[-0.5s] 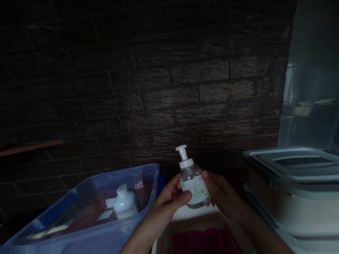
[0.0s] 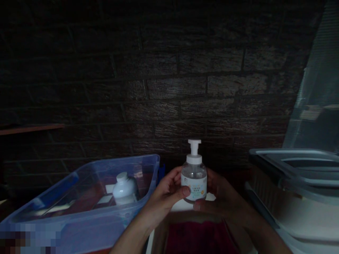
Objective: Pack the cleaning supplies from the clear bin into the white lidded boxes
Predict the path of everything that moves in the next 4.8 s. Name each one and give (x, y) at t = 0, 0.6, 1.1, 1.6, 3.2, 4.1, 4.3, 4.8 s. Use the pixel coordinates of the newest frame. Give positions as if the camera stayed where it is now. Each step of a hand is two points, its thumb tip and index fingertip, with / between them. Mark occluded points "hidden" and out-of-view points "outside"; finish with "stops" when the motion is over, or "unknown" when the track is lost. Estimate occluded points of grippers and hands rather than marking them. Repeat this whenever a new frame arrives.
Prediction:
left hand: (191, 189)/(193, 169) (191, 181)/(194, 165) (201, 188)/(198, 167) (188, 181)/(190, 164) (185, 182)/(191, 168) (196, 192)/(194, 163) (195, 195)/(194, 165) (193, 188)/(193, 166)
right hand: (195, 206)/(191, 173) (200, 182)/(196, 173) (189, 203)/(194, 168) unknown

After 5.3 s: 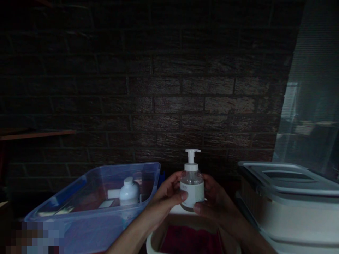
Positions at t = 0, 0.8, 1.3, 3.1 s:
clear foam pump bottle: (192, 186) (193, 194) (185, 187) (193, 221)
left hand: (189, 194)/(191, 176) (198, 215)/(192, 181) (182, 184)/(186, 176) (183, 241)/(195, 209)
right hand: (197, 207)/(195, 177) (188, 216)/(191, 179) (197, 200)/(196, 178) (212, 234)/(199, 211)

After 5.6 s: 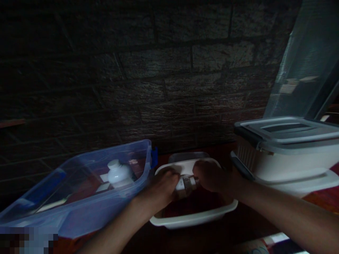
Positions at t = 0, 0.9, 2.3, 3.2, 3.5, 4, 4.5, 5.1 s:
white bottle with teal label: (121, 180) (121, 180) (121, 180) (121, 180) (121, 180) (121, 180) (121, 180) (119, 190)
left hand: (174, 192)/(181, 182) (176, 197)/(180, 180) (181, 200)/(183, 205) (170, 207)/(174, 214) (175, 211)/(179, 214) (170, 208)/(179, 216) (154, 221)/(167, 217) (111, 162)/(115, 163)
right hand: (198, 176)/(197, 175) (203, 175)/(200, 174) (212, 203)/(214, 207) (215, 193)/(212, 196) (205, 177)/(204, 184) (205, 174)/(206, 184) (205, 175)/(206, 185) (205, 178)/(204, 183)

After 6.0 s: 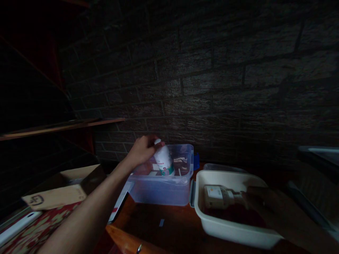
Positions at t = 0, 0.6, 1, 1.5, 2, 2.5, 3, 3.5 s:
white bottle with teal label: (164, 159) (150, 128) (183, 127) (218, 156) (229, 181) (241, 171) (232, 161) (229, 153)
left hand: (164, 143)/(161, 145) (134, 100)/(132, 106) (169, 90)/(168, 102) (222, 127)/(214, 130) (249, 156)/(237, 155) (245, 194)/(235, 162) (251, 185)/(243, 168) (235, 147)/(229, 143)
right hand: (247, 195)/(243, 195) (249, 198)/(244, 198) (247, 193)/(246, 199) (242, 188)/(241, 164) unknown

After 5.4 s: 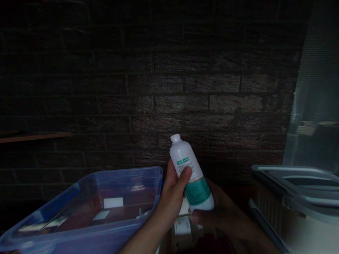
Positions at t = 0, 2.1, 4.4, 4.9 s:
white bottle with teal label: (191, 175) (195, 176) (202, 188) (191, 189)
left hand: (188, 167)/(182, 155) (197, 172)/(192, 160) (216, 204)/(204, 172) (196, 170)/(190, 163)

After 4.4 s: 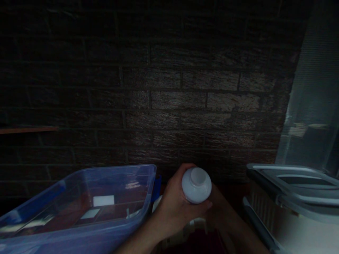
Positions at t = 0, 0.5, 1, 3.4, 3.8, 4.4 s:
white bottle with teal label: (197, 187) (185, 188) (187, 194) (193, 234) (194, 233) (198, 235)
left hand: (210, 204)/(199, 171) (191, 168)/(185, 161) (196, 174)/(188, 163) outside/(192, 233) (180, 222)/(187, 216) (177, 228)/(186, 217)

